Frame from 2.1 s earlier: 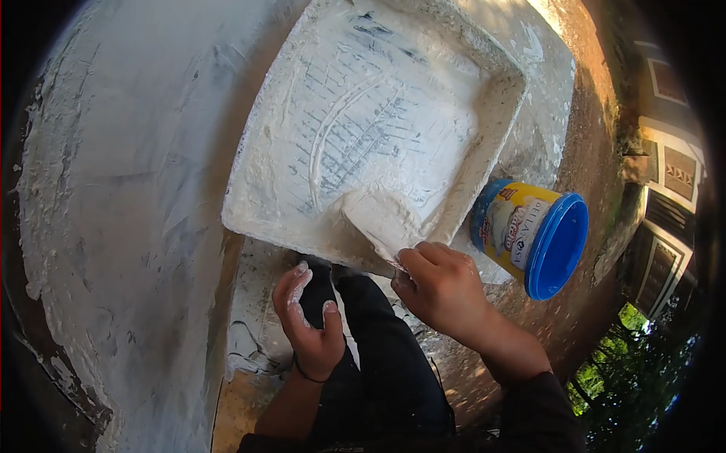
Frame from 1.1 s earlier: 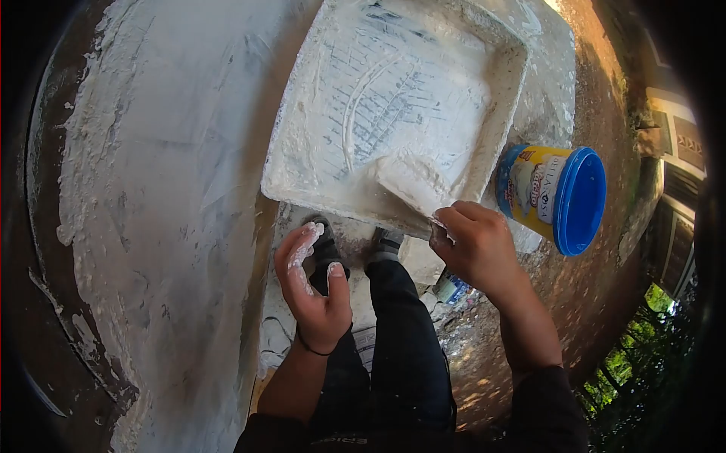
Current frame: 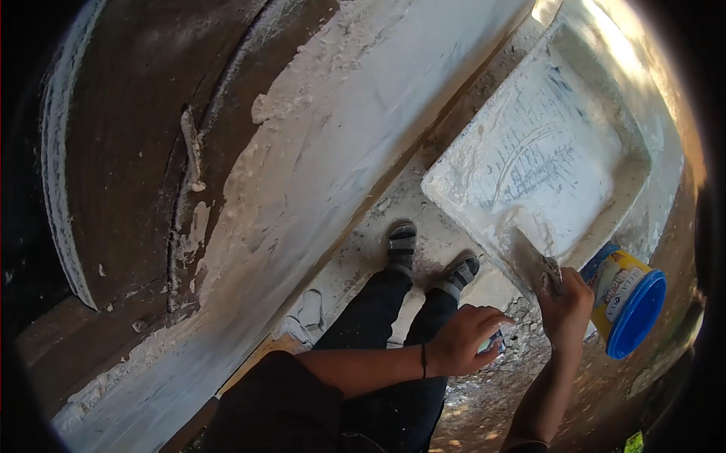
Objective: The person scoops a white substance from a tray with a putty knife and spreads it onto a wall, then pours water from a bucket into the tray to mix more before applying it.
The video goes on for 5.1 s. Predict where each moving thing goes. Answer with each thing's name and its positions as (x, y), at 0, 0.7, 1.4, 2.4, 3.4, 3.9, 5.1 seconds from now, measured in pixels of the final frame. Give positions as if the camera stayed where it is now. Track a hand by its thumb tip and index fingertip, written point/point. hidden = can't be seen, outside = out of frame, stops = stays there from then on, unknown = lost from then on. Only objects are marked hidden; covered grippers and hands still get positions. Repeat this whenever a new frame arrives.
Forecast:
plaster-covered putty knife: (535, 266) (528, 258) (538, 238) (596, 153) (536, 257) (536, 258) (542, 256)
left hand: (495, 343)/(511, 322) (481, 342)/(503, 324) (473, 282)/(483, 263) (455, 288)/(461, 271) (464, 290)/(469, 274) (468, 289)/(471, 267) (450, 288)/(455, 268)
right hand: (546, 288)/(554, 278) (534, 283)/(542, 273) (537, 273)/(544, 266) (592, 170)/(601, 166) (541, 295)/(549, 287) (539, 294)/(549, 286) (544, 294)/(554, 284)

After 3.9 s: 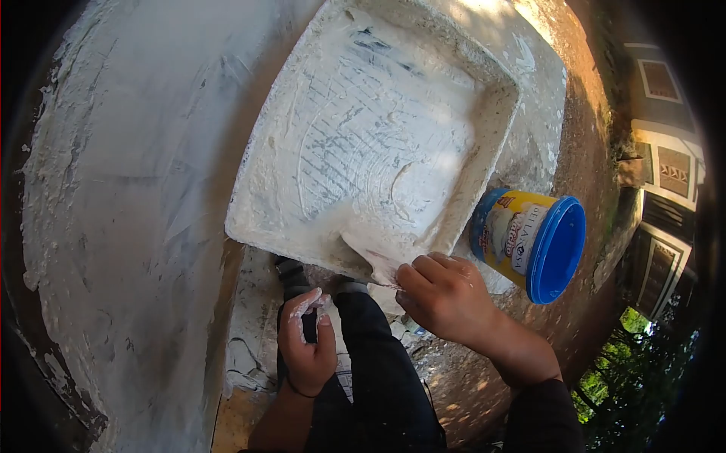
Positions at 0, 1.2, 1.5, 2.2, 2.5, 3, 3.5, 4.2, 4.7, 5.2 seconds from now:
plaster-covered putty knife: (380, 258) (389, 251) (389, 246) (387, 267) (390, 270) (401, 245) (386, 239) (367, 261) (391, 230) (369, 233)
left hand: (320, 315)/(313, 291) (306, 318)/(302, 296) (303, 316)/(298, 294) (332, 305)/(329, 279) (329, 301)/(328, 278) (320, 300)/(320, 274) (310, 318)/(306, 294) (295, 321)/(290, 300) (307, 311)/(305, 288) (309, 315)/(306, 294)
right hand: (402, 294)/(407, 283) (410, 290)/(416, 277) (408, 286)/(415, 276) (403, 303)/(410, 292) (401, 305)/(408, 297) (417, 280)/(423, 271) (409, 271)/(416, 264) (389, 295)/(396, 290) (410, 263)/(416, 251) (382, 273)/(384, 266)

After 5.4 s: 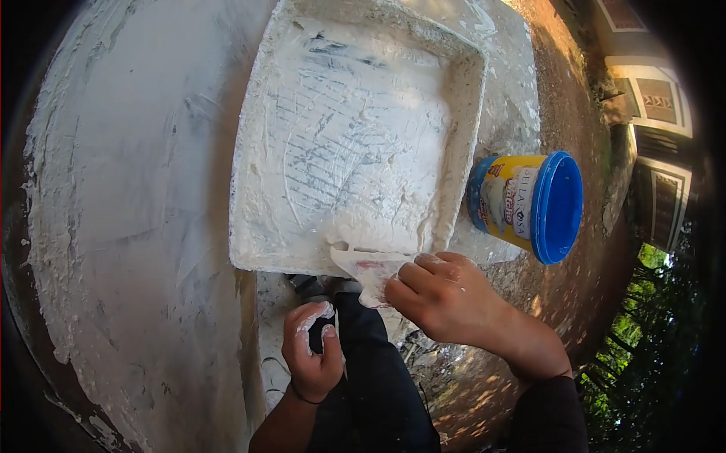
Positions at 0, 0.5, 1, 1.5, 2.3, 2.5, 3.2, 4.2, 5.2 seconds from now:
plaster-covered putty knife: (373, 273) (404, 200) (381, 272) (386, 206) (391, 265) (387, 262) (387, 162) (389, 233) (394, 206)
right hand: (405, 297)/(407, 292) (430, 225)/(430, 212) (411, 302)/(413, 293) (417, 227)/(413, 215) (418, 291)/(420, 283) (416, 289)/(419, 282) (418, 184)/(420, 170) (419, 265)/(420, 254) (396, 246)/(411, 239)

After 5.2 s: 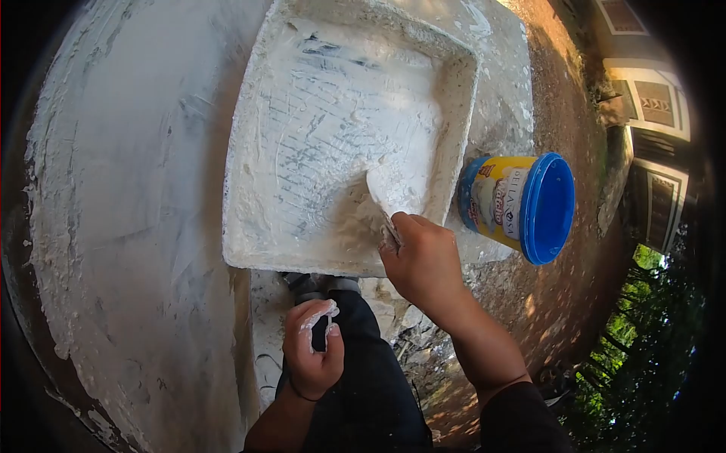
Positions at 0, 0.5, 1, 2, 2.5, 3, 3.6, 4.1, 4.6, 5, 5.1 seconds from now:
plaster-covered putty knife: (383, 206) (363, 240) (362, 247) (368, 239) (341, 259) (314, 260) (315, 222) (308, 202) (355, 95) (345, 227) (360, 229)
right hand: (385, 245)/(400, 238) (391, 281)/(394, 275) (385, 274)/(389, 261) (399, 261)/(398, 246) (376, 280)/(370, 264) (349, 277)/(344, 258) (339, 246)/(338, 232) (331, 227)/(340, 210) (379, 116)/(377, 99) (378, 253)/(378, 244) (400, 251)/(398, 242)

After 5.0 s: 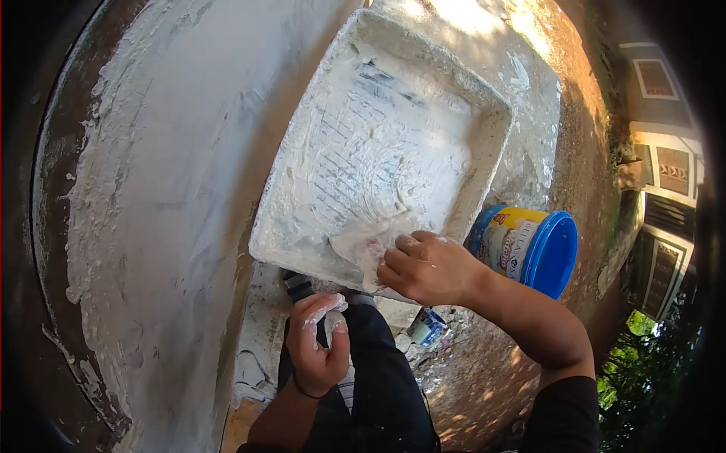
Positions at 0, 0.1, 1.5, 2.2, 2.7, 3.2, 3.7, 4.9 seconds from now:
plaster-covered putty knife: (371, 245) (384, 249) (439, 187) (420, 192) (431, 182) (393, 283) (397, 268) (387, 278)
left hand: (337, 322)/(331, 298) (338, 323)/(332, 300) (370, 300)/(362, 271) (360, 319)/(354, 293) (359, 325)/(353, 303) (347, 331)/(339, 309) (337, 331)/(330, 311) (343, 316)/(339, 293)
right hand: (395, 274)/(397, 266) (415, 276)/(415, 267) (462, 208)/(462, 196) (435, 224)/(439, 215) (444, 220)/(448, 212) (412, 310)/(416, 304) (412, 302)/(412, 293) (406, 317)/(411, 310)

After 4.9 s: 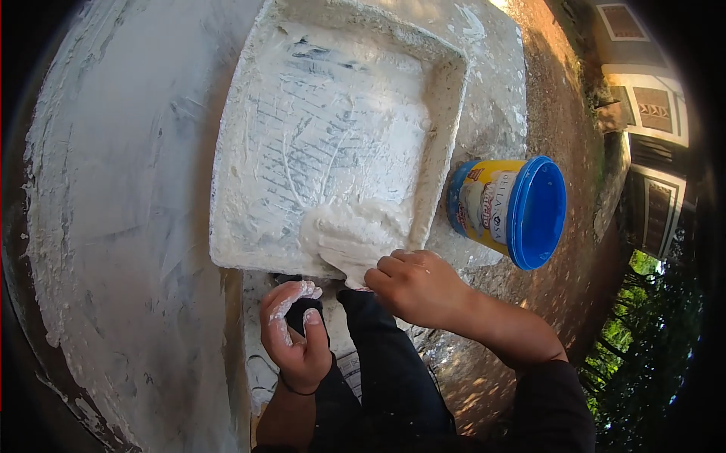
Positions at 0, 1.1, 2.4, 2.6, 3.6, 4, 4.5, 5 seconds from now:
plaster-covered putty knife: (353, 262) (349, 248) (358, 253) (354, 266) (366, 196) (354, 247) (372, 176) (368, 213)
left hand: (310, 311)/(300, 287) (307, 299)/(288, 272) (313, 299)/(297, 274) (314, 303)/(300, 280) (321, 250)/(304, 204) (293, 278)/(270, 234) (311, 299)/(291, 260) (293, 304)/(270, 265)
right hand: (381, 300)/(384, 292) (379, 272)/(374, 262) (386, 281)/(385, 273) (382, 297)/(385, 290) (394, 225)/(400, 213) (380, 271)/(384, 266) (400, 204)/(403, 196) (401, 243)/(399, 234)

